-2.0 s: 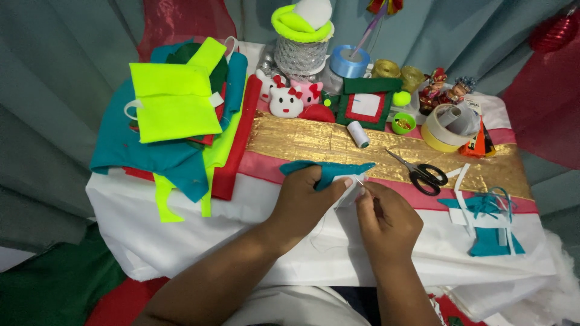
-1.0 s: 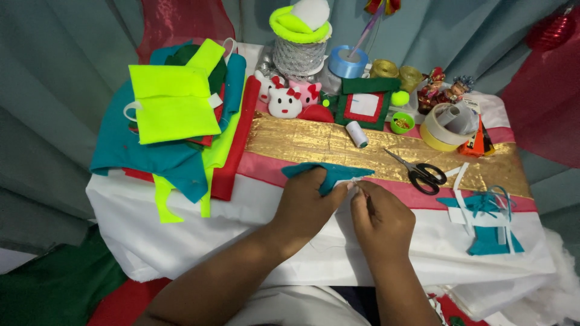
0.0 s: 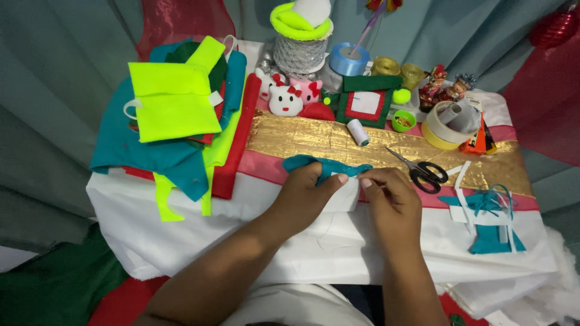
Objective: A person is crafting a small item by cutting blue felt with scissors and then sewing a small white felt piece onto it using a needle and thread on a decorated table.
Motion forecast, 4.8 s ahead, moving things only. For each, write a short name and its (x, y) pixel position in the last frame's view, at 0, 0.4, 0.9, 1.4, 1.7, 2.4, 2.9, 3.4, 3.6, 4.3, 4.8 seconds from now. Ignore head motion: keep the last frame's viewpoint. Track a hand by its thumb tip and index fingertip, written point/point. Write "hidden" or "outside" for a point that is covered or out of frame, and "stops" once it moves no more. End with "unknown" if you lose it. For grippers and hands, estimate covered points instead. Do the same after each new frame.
sewing needle with white thread: (359, 178) (357, 180) (358, 184) (363, 174) (358, 168) (359, 170) (360, 172) (348, 185) (349, 195) (341, 193) (336, 192)
left hand: (345, 172)/(327, 192) (341, 176)/(329, 195) (345, 181)/(331, 196) (343, 173)/(325, 193) (341, 166)/(323, 189) (342, 168)/(325, 192) (345, 166)/(327, 192) (350, 180)/(330, 199) (350, 184)/(343, 197) (335, 165)/(317, 179) (345, 174)/(337, 188)
right hand: (366, 180)/(361, 176) (362, 185)/(358, 180) (358, 188)/(358, 183) (364, 183)/(369, 170) (370, 181)/(371, 167) (372, 184)/(374, 162) (367, 188)/(369, 163) (354, 195)/(355, 186) (356, 197)/(351, 196) (339, 267)/(330, 272) (339, 195)/(350, 188)

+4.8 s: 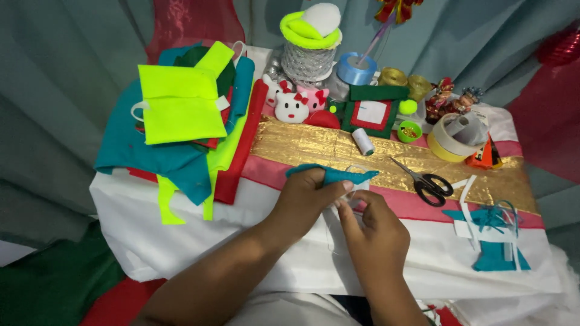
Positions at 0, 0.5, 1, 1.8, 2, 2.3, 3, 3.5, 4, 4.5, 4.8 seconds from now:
sewing needle with white thread: (339, 200) (302, 245) (353, 199) (301, 244) (286, 271) (314, 248) (379, 193) (380, 197) (398, 210) (355, 192) (354, 193)
left hand: (348, 183)/(340, 197) (343, 176)/(323, 193) (350, 188)/(337, 201) (344, 177)/(323, 191) (344, 176)/(321, 190) (344, 176)/(331, 188) (355, 184)/(337, 195) (349, 187)/(331, 201) stops
right hand: (342, 204)/(353, 197) (309, 250)/(310, 244) (352, 205)/(351, 199) (302, 249)/(311, 252) (281, 282)/(288, 278) (293, 300)/(294, 275) (377, 197)/(379, 183) (378, 193)/(378, 189) (396, 197)/(388, 199) (365, 198)/(355, 189) (363, 199)/(356, 194)

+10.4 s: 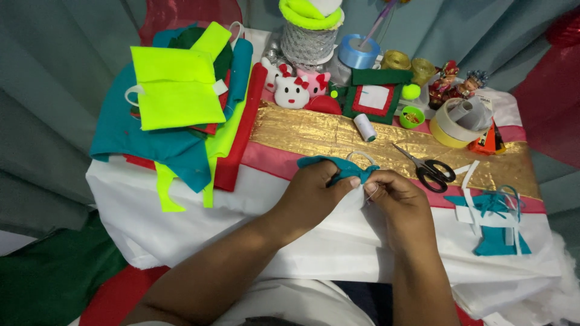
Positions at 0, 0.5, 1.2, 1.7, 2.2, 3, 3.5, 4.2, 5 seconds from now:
sewing needle with white thread: (364, 185) (365, 176) (374, 175) (376, 178) (366, 185) (353, 201) (304, 253) (348, 193) hidden
left hand: (354, 176)/(337, 193) (354, 177)/(334, 195) (352, 173)/(335, 193) (353, 178)/(335, 196) (355, 179)/(338, 193) (356, 182)/(336, 194) (345, 165)/(335, 181) (356, 179)/(327, 188) (346, 166)/(331, 179)
right hand: (365, 184)/(365, 181) (366, 182)/(370, 172) (378, 176)/(382, 171) (378, 184)/(381, 177) (366, 191)/(372, 181) (358, 205)/(353, 207) (307, 295)/(298, 279) (347, 199)/(355, 196) outside

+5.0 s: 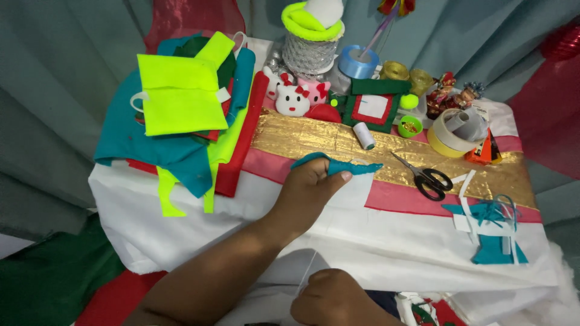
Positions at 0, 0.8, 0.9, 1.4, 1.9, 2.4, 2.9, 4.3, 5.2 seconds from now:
teal felt piece with white felt patch: (341, 171) (344, 176) (344, 175) (344, 174) (344, 174) (345, 176) (345, 177) (347, 179) (349, 181)
sewing needle with white thread: hidden (315, 238) (303, 253) (358, 230) (375, 185) (363, 187) stops
left hand: (346, 174)/(332, 187) (352, 181)/(321, 190) (352, 179)/(322, 190) (350, 176)/(322, 191) (350, 180)/(339, 191) (350, 181)/(340, 194) (350, 182)/(339, 196) (349, 184)/(340, 196) (351, 188)/(344, 198)
right hand: outside (317, 249)/(314, 245) (305, 267)/(303, 259) (364, 237)/(356, 233) (381, 190)/(375, 176) (368, 194)/(366, 190) (370, 191)/(367, 188) (369, 195)/(366, 191) (365, 192)/(362, 188)

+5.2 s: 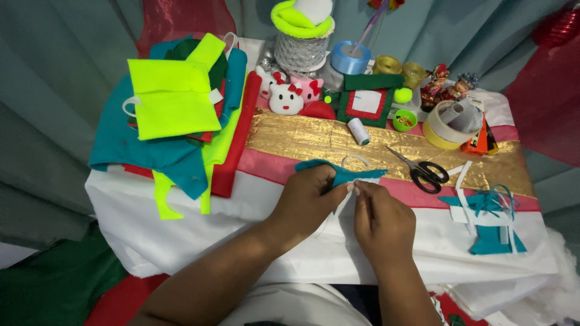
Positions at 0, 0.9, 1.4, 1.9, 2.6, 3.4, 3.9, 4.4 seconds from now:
right hand: (360, 187)/(357, 184) (366, 179)/(361, 176) (367, 180)/(363, 177) (366, 183)/(359, 184) (366, 188)/(357, 187) (359, 188)/(353, 189) (366, 192)/(355, 195) (366, 193)/(354, 196)

